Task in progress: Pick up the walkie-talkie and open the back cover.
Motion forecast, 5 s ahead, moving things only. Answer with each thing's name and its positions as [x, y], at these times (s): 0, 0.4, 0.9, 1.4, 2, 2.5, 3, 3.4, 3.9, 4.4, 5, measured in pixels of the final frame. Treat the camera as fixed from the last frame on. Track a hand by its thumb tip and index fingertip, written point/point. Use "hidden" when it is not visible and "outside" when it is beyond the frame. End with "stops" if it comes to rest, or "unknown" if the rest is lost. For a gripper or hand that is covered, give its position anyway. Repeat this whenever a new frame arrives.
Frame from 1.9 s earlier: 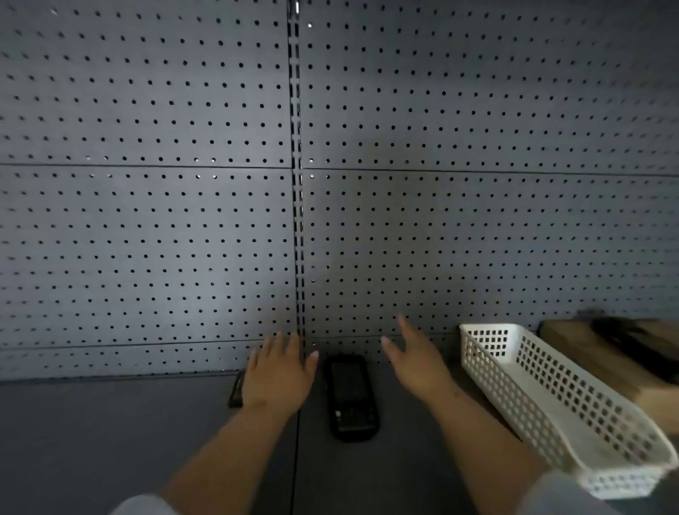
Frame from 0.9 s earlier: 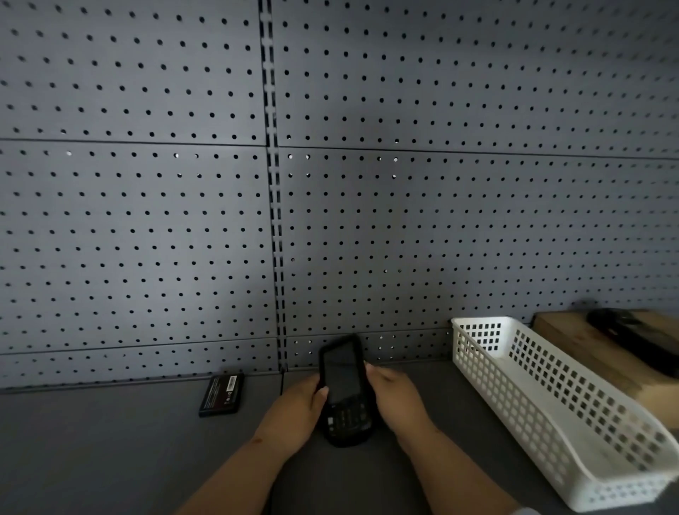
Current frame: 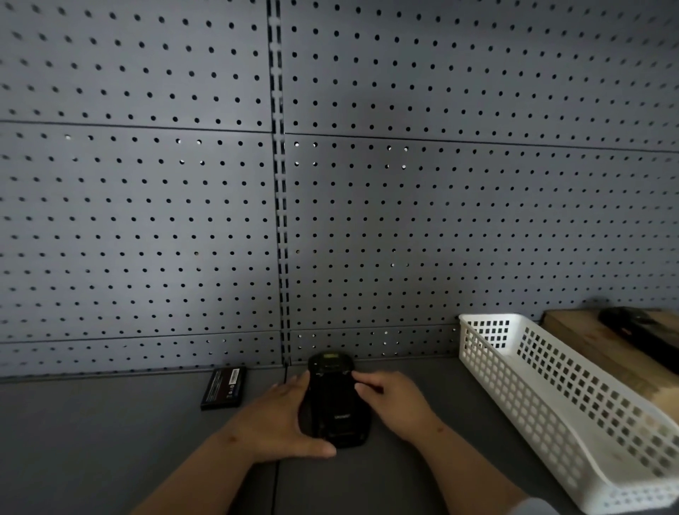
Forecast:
left hand: [337, 451]/[309, 364] [336, 438]/[311, 361] [333, 438]/[312, 360] [333, 438]/[314, 360] [333, 438]/[314, 360] [334, 438]/[313, 361] [314, 368]/[317, 341] [315, 363]/[324, 349] [317, 356]/[321, 343] [318, 360]/[326, 345] [320, 359]/[327, 345]
right hand: [356, 380]/[349, 363] [355, 365]/[351, 351] [356, 356]/[360, 362] [358, 357]/[354, 354] [360, 355]/[351, 351] [356, 413]/[354, 363] [352, 444]/[353, 360] [356, 440]/[351, 359] stops

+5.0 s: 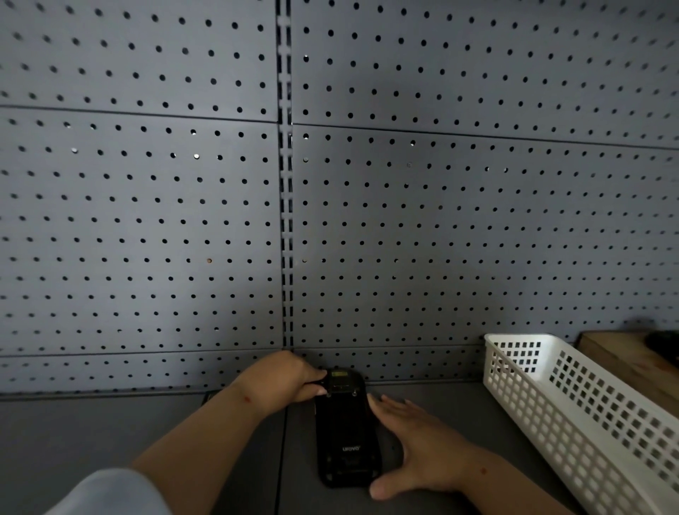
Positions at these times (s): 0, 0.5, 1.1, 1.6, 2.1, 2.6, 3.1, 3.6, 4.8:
left hand: [327, 382]/[334, 365] [328, 381]/[329, 370] [343, 499]/[316, 381] [345, 497]/[317, 380] [343, 497]/[318, 381] [341, 502]/[327, 383] [338, 400]/[324, 369] [322, 383]/[330, 363] [350, 492]/[322, 379]
right hand: [371, 492]/[361, 387] [375, 494]/[363, 387] [351, 465]/[352, 377] [333, 430]/[335, 389] [336, 406]/[339, 386] [339, 410]/[338, 385] [351, 391]/[340, 383] [367, 384]/[358, 369] [340, 430]/[339, 383]

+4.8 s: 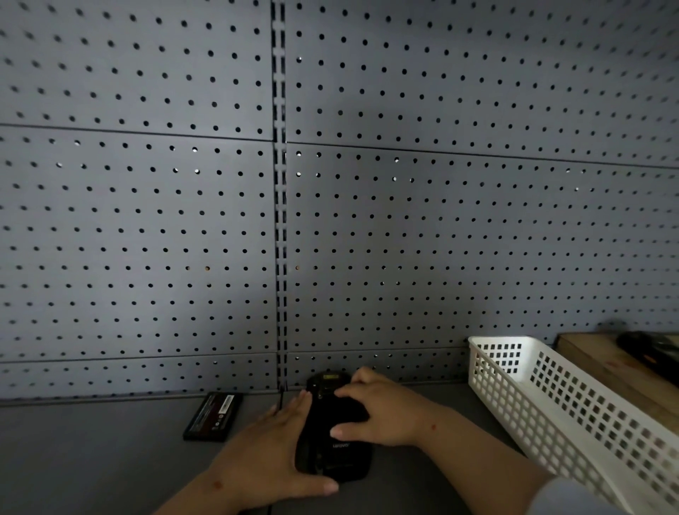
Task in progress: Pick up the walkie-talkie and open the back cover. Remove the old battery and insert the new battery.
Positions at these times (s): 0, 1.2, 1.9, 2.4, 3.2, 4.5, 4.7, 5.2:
black back cover: [339, 427] [420, 435] hidden hidden [436, 447] stops
black battery with label: hidden [336, 426] [336, 427] [367, 386] [423, 310] [541, 402] stops
right hand: [331, 427]/[331, 384] [402, 399]/[403, 393] [344, 445]/[333, 395] [344, 395]/[338, 405] [436, 316]/[428, 307] [522, 382]/[533, 376] [458, 319]/[473, 287] [358, 488]/[362, 398]

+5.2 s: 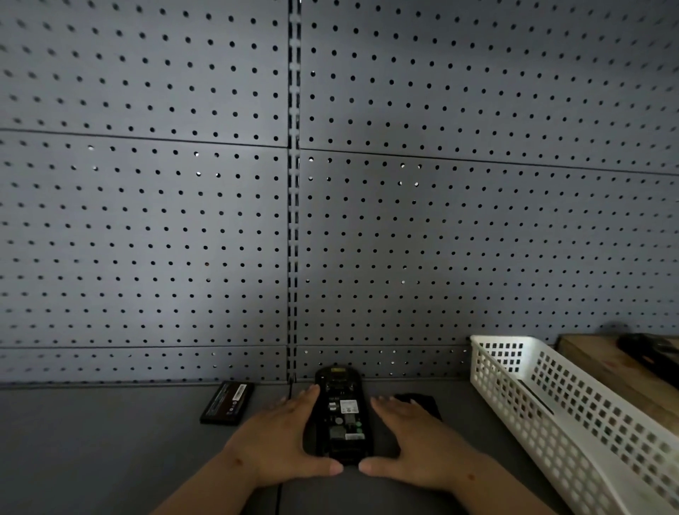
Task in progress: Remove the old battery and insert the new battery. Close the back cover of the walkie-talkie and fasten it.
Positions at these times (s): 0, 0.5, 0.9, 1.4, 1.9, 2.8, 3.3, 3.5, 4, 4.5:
black battery with label: [227, 402] [227, 402] [242, 394] [338, 387] [348, 411] stops
left hand: [345, 472]/[320, 380] [309, 399]/[283, 365] [243, 401]/[229, 397] [349, 383]/[326, 374] [347, 405]/[353, 396] [334, 428]/[336, 396] [336, 433]/[336, 425] [334, 431]/[340, 424] [351, 449]/[340, 426] [357, 462]/[328, 378]
right hand: [361, 468]/[367, 390] [363, 469]/[363, 393] [364, 468]/[364, 392] [339, 439]/[340, 374] [359, 411]/[357, 385] [355, 413]/[355, 384] [351, 427]/[353, 415] [350, 428]/[352, 419] [351, 450]/[345, 413] [408, 414]/[423, 376]

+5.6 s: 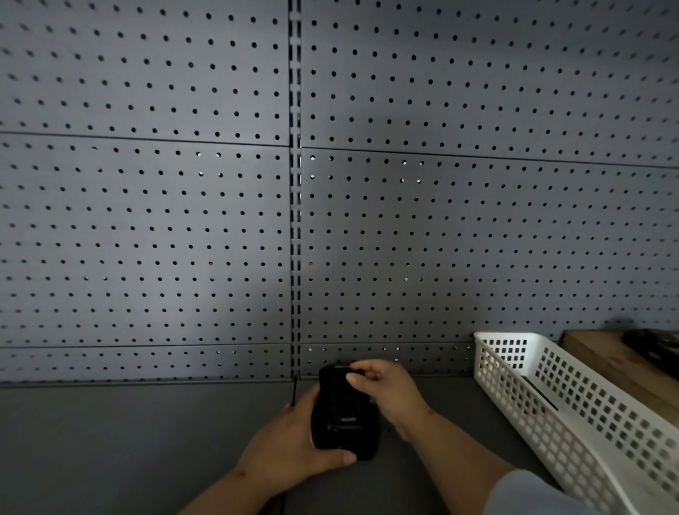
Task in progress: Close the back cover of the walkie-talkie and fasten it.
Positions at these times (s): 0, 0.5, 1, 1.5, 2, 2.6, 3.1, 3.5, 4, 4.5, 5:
black back cover: [347, 404] [348, 412] [348, 416] stops
left hand: [356, 451]/[333, 368] [356, 452]/[329, 370] [357, 451]/[330, 372] [356, 449]/[332, 374] [357, 452]/[343, 381] [354, 448]/[339, 381] [355, 451]/[343, 383] [355, 453]/[343, 382] [350, 461]/[347, 374] [346, 464]/[339, 374] [347, 463]/[337, 376]
right hand: [346, 375]/[347, 365] [347, 382]/[346, 372] [348, 386]/[348, 374] [352, 387]/[356, 368] [356, 389]/[355, 374] [351, 392]/[350, 368] [349, 388]/[360, 376] [344, 373]/[359, 368] [355, 387]/[351, 370] stops

